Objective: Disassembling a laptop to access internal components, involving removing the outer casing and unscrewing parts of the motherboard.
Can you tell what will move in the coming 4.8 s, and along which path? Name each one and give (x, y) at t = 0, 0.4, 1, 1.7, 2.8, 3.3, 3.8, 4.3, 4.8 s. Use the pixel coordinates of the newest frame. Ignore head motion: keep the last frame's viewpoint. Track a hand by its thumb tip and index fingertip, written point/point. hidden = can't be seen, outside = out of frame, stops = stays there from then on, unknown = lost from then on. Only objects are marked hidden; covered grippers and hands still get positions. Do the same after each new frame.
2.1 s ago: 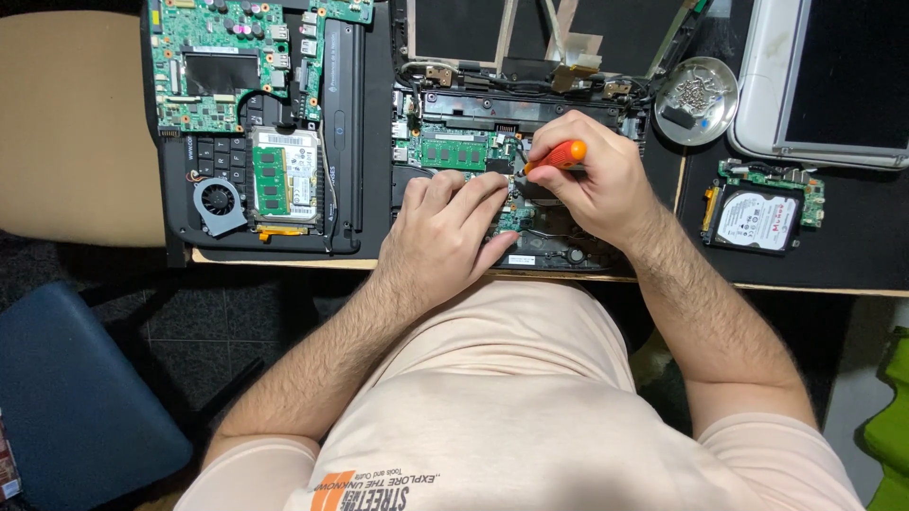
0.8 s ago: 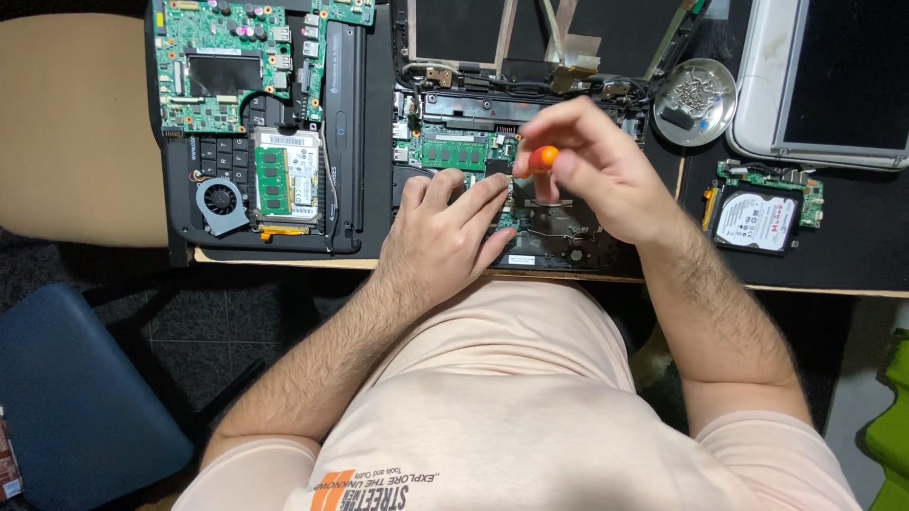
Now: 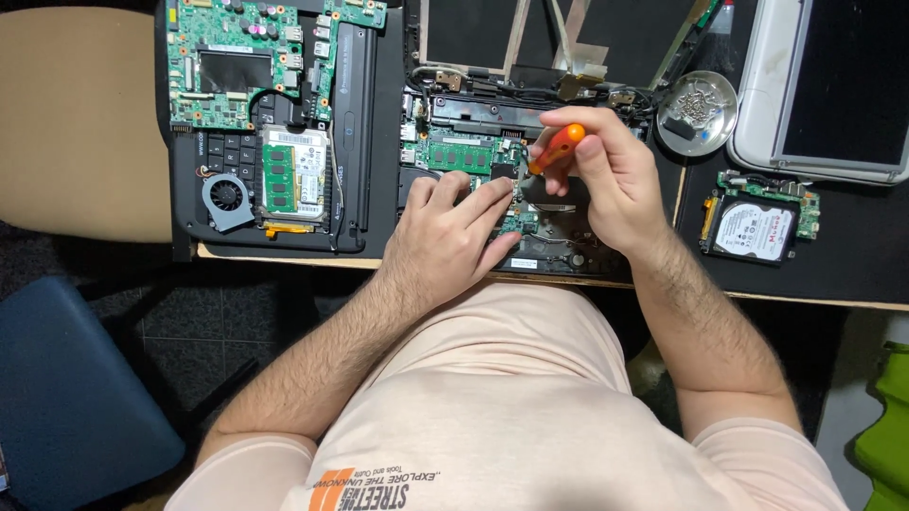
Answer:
orange-handled screwdriver: (551, 152) (549, 152) (548, 154) (544, 178) (553, 157) (557, 155) (553, 157) (544, 165) (548, 155)
right hand: (587, 137)/(545, 118) (582, 138)/(541, 120) (580, 138)/(539, 124) (520, 205)/(535, 158) (545, 159)/(537, 131) (550, 158)/(540, 131) (546, 162)/(533, 131) (552, 165)/(538, 148) (570, 153)/(542, 109)

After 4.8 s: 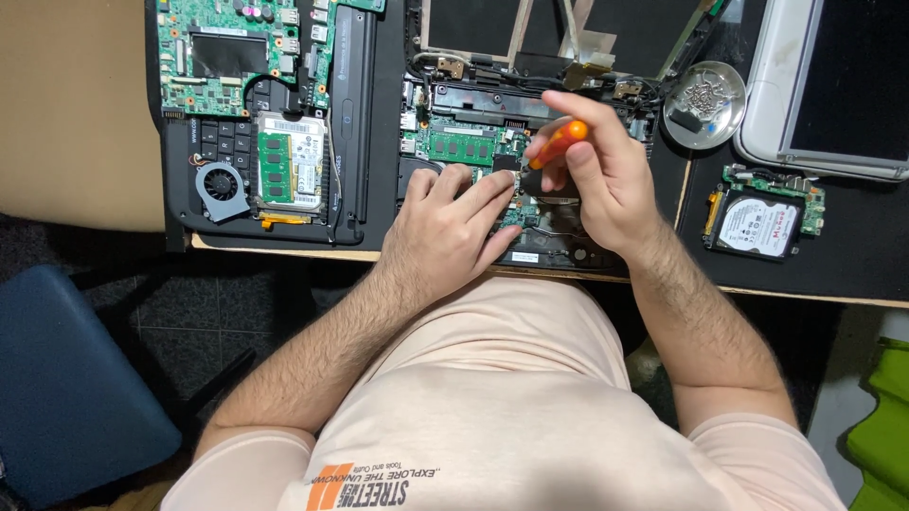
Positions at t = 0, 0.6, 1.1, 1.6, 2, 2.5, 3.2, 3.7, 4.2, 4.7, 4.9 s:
orange-handled screwdriver: (554, 146) (561, 148) (656, 141) (814, 76) (779, 96) (578, 160) (581, 158) (590, 155) stops
right hand: (577, 145)/(549, 99) (583, 146)/(550, 115) (725, 133)/(684, 109) (778, 74)/(789, 73) (741, 104)/(696, 104) (538, 184)/(559, 177) (536, 189)/(559, 175) (533, 196)/(565, 173) (531, 198)/(564, 171) stops

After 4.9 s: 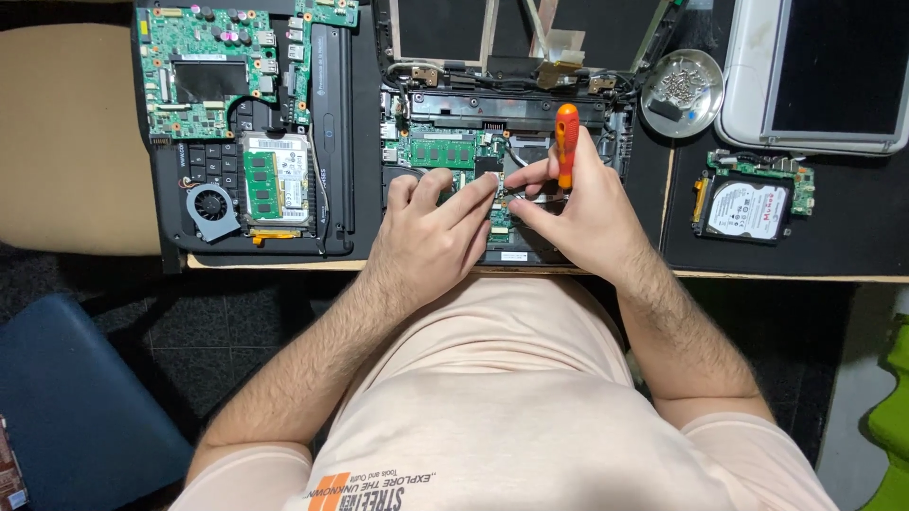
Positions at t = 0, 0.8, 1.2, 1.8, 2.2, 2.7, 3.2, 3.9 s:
orange-handled screwdriver: (565, 153) (580, 149) (579, 147) (573, 130) (569, 139) (557, 257) (820, 235) (803, 226)
small wireless card: (498, 183) (498, 183) (509, 184) (511, 179) (503, 175) (534, 217) (768, 228) (758, 228)
left hand: (487, 218)/(492, 192) (483, 214)/(492, 190) (487, 217)/(500, 191) (483, 213)/(495, 177) (489, 181)/(491, 158) (514, 212)/(507, 218) (436, 214)/(428, 210) (452, 226)/(446, 226)
right hand: (513, 206)/(547, 174) (519, 209)/(552, 173) (524, 192)/(555, 165) (524, 173)/(552, 152) (518, 166)/(546, 154) (520, 223)/(552, 245) (760, 242)/(776, 214) (753, 235)/(771, 219)

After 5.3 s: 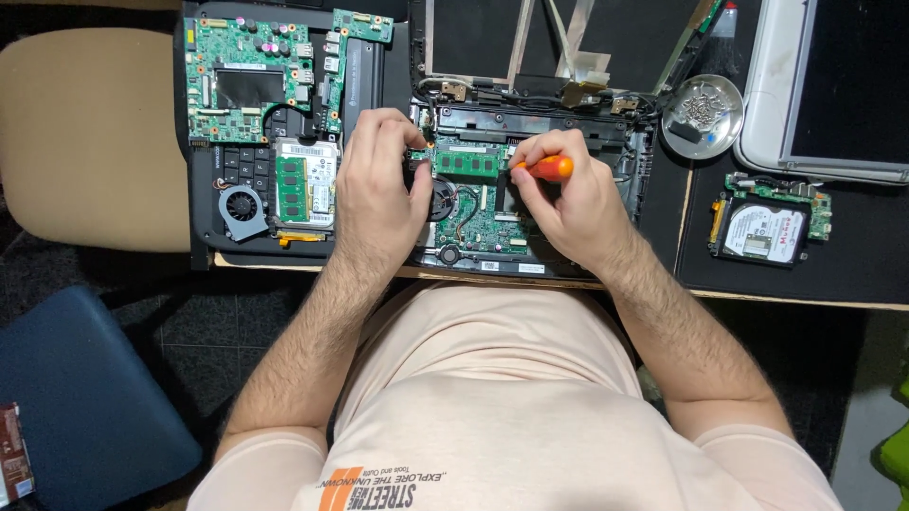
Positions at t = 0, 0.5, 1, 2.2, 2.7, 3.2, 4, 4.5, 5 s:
orange-handled screwdriver: (547, 168) (529, 173) (589, 210) (888, 255) (834, 250) (695, 218) (704, 236) stops
green RAM stick: (467, 165) (468, 163) (492, 205) (780, 228) (769, 224) stops
opened black laptop with exposed motherboard: (530, 159) (530, 159) (530, 159) (530, 159) (530, 159) (536, 162) (539, 193) stops
left hand: (417, 162)/(417, 147) (436, 170)/(428, 171) (459, 220)/(454, 216) (495, 238)/(484, 253) (486, 244)/(473, 254) (466, 222)/(426, 169) (468, 286)/(379, 178) (475, 250)/(398, 175) (481, 251)/(420, 178)
right hand: (517, 167)/(535, 158) (506, 179)/(515, 170) (520, 217)/(566, 220) (807, 233)/(865, 253) (768, 226)/(810, 234) (643, 213)/(671, 200) (645, 242)/(691, 243) stops

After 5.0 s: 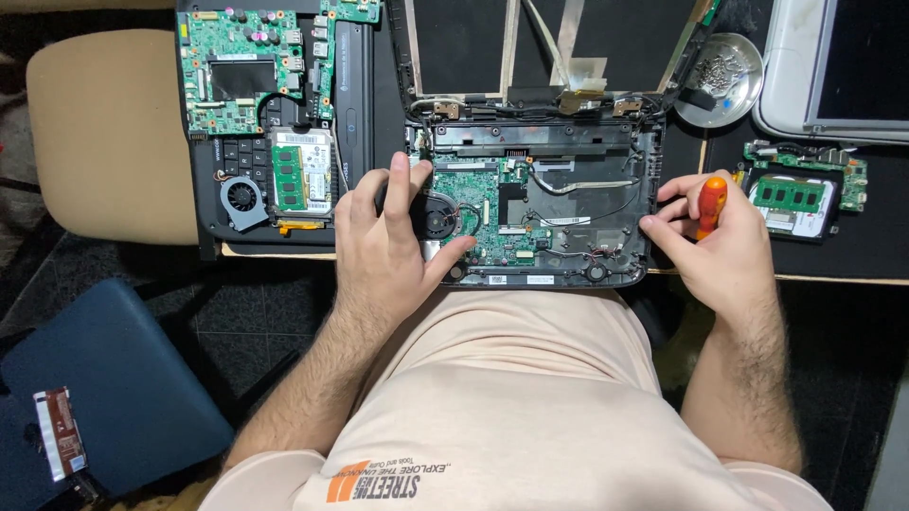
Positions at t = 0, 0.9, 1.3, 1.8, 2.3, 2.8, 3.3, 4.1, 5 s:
orange-handled screwdriver: (710, 207) (712, 207) (718, 209) (714, 209) (714, 208) (713, 209) (712, 210) (709, 210) (556, 254)
left hand: (474, 234)/(402, 162) (434, 268)/(391, 186) (437, 287)/(400, 188) (455, 237)/(456, 245) (455, 238)/(460, 246) (433, 250)/(426, 236) (425, 276)/(403, 249) (407, 265)/(394, 273) (415, 275)/(405, 257)
right hand: (646, 220)/(692, 223) (647, 220)/(697, 218) (651, 216)/(699, 221) (648, 215)/(693, 221) (648, 216)/(695, 218) (648, 217)/(692, 220) (647, 217)/(690, 221) (647, 216)/(692, 221) (535, 257)/(564, 240)

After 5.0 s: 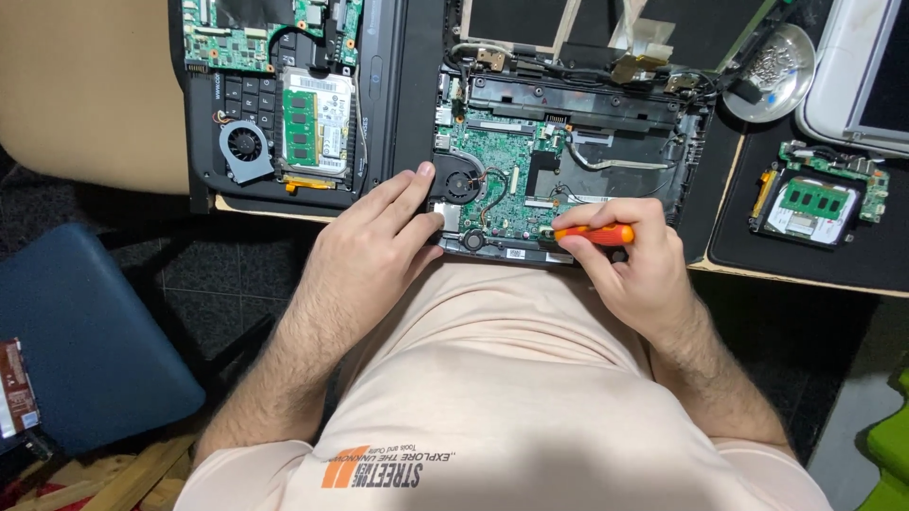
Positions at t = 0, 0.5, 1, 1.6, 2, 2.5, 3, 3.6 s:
orange-handled screwdriver: (591, 236) (577, 247) (567, 250) (560, 250) (563, 249) (570, 247) (570, 225) (579, 226)
left hand: (434, 246)/(427, 226) (436, 246)/(429, 224) (434, 245)/(429, 223) (449, 236)/(428, 225) (457, 226)/(465, 193) stops
right hand: (566, 238)/(602, 222) (552, 248)/(574, 239) (564, 266)/(577, 241) (567, 263)/(561, 229) (564, 267)/(562, 221) (553, 261)/(572, 233) (575, 230)/(556, 208) (591, 236)/(567, 213)

